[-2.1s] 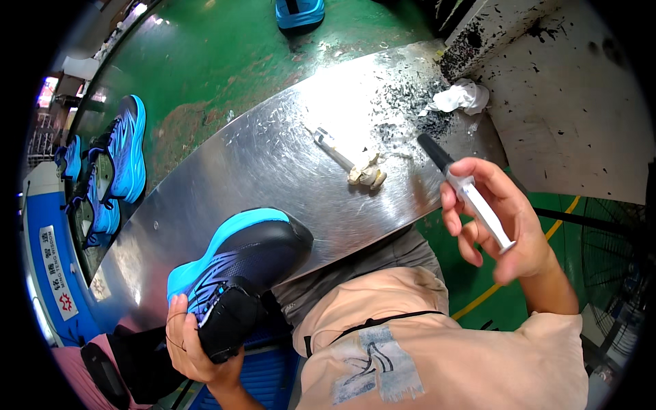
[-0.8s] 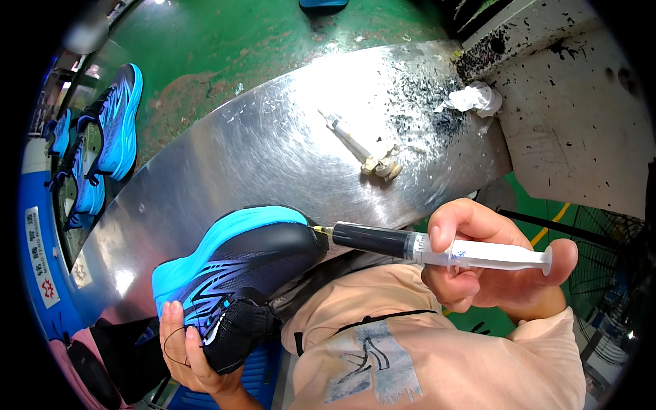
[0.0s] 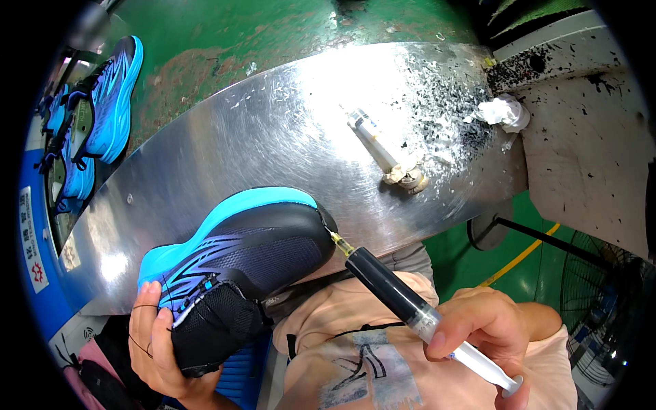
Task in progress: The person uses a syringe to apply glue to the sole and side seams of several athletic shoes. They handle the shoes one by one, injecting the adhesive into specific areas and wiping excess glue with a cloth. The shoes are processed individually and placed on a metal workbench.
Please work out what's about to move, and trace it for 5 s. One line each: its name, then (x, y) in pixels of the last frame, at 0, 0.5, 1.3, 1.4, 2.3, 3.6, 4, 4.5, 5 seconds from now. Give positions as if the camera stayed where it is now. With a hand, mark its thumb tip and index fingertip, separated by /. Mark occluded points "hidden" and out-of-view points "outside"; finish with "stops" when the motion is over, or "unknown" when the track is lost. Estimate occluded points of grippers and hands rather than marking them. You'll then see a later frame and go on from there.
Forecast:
syringe with black glue: (420, 316) (404, 274) (540, 142) (534, 148) (488, 196) (435, 270) (425, 310) (388, 259) (368, 270)
blue and black athletic shoe: (236, 269) (212, 239) (150, 65) (162, 36) outside stops
blue and black athletic shoe: (111, 100) (111, 100) hidden hidden (174, 192) (222, 309) (220, 299) (219, 262) (187, 244)
left hand: (204, 328)/(158, 303) (160, 301)/(121, 209) (122, 77)/(124, 49) (146, 41)/(145, 20) (139, 255)/(95, 179) (221, 349)/(180, 368) (210, 346)/(163, 354) (188, 326)/(127, 289) (150, 298)/(109, 230)
right hand: (525, 409)/(436, 337) (523, 369)/(420, 276) (592, 240)/(532, 144) (584, 233)/(526, 149) (505, 280)/(473, 175) (635, 247)/(431, 262) unknown

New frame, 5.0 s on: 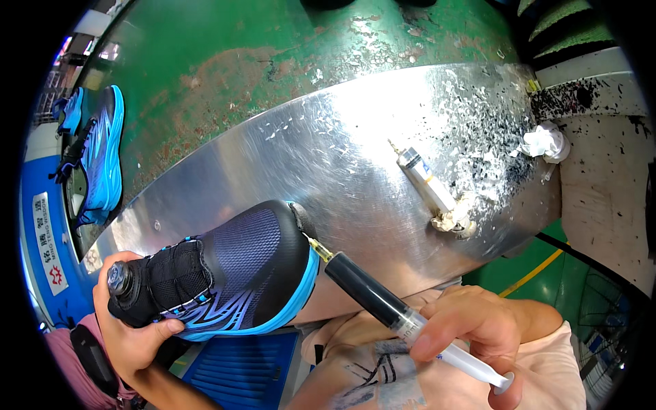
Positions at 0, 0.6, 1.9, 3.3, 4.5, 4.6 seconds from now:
syringe with black glue: (408, 322) (539, 181) hidden hidden (510, 191) (510, 191)
clear syringe with cloth-wrapped plunger: (430, 189) (430, 189) (246, 400) (204, 367) (398, 369) (409, 358)
blue and black athletic shoe: (220, 275) (169, 243) outside stops
blue and black athletic shoe: (100, 156) (100, 156) (266, 311) (234, 313) (273, 307) (270, 306)
left hand: (186, 331)/(135, 258) (146, 306)/(113, 248) (320, 387)/(325, 380) (311, 402)/(314, 389) (291, 394)/(281, 380) (287, 394)/(271, 374)
right hand: (524, 405)/(418, 344) (529, 287)/(531, 193) unknown

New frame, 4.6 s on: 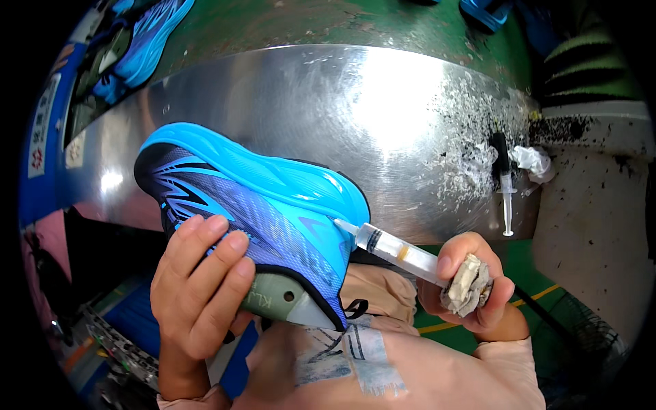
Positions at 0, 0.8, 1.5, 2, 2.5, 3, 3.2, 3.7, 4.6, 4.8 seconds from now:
clear syringe with cloth-wrapped plunger: (413, 259) (480, 234) (427, 183) (150, 240) (297, 309) (427, 314) (431, 312) (599, 185) (466, 203) (470, 198)
blue and black athletic shoe: (256, 215) (363, 203) (301, 198) (201, 256) (237, 266) (248, 260) (246, 263) (221, 121) outside outside
blue and black athletic shoe: (150, 39) (150, 39) (150, 39) (150, 39) (150, 39) (150, 39) (150, 39) (150, 39) (165, 33) (189, 64)
left hand: (256, 293)/(249, 260) (328, 180)/(323, 90) (339, 292)/(380, 215) (222, 315)/(217, 316) (217, 322)/(209, 321) (203, 303)/(181, 303) (213, 299)/(178, 300) (172, 162)/(120, 127) (153, 49)/(144, 45) (156, 85)/(144, 76)
right hand: (524, 289)/(415, 262) (512, 287)/(430, 227) (481, 177)/(444, 171) (148, 199)/(210, 223) (457, 398)/(366, 307) (526, 344)/(434, 305) (523, 345)/(433, 307) (624, 259)/(589, 183) (442, 241)/(450, 212) (459, 220)/(464, 191)

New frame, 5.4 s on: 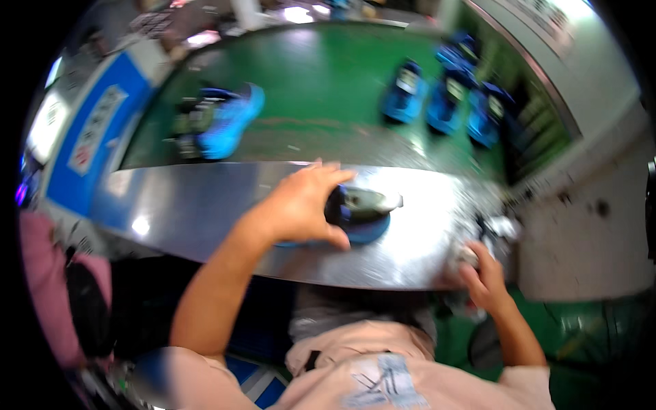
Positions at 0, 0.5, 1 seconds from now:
clear syringe with cloth-wrapped plunger: (467, 255) (471, 268) (277, 202)
blue and black athletic shoe: (338, 213) (332, 265) (328, 259)
left hand: (346, 229)/(349, 170) (358, 319)/(369, 307) (363, 325)/(369, 308)
right hand: (468, 272)/(469, 255) (480, 263)/(470, 258) (284, 131)/(280, 194)

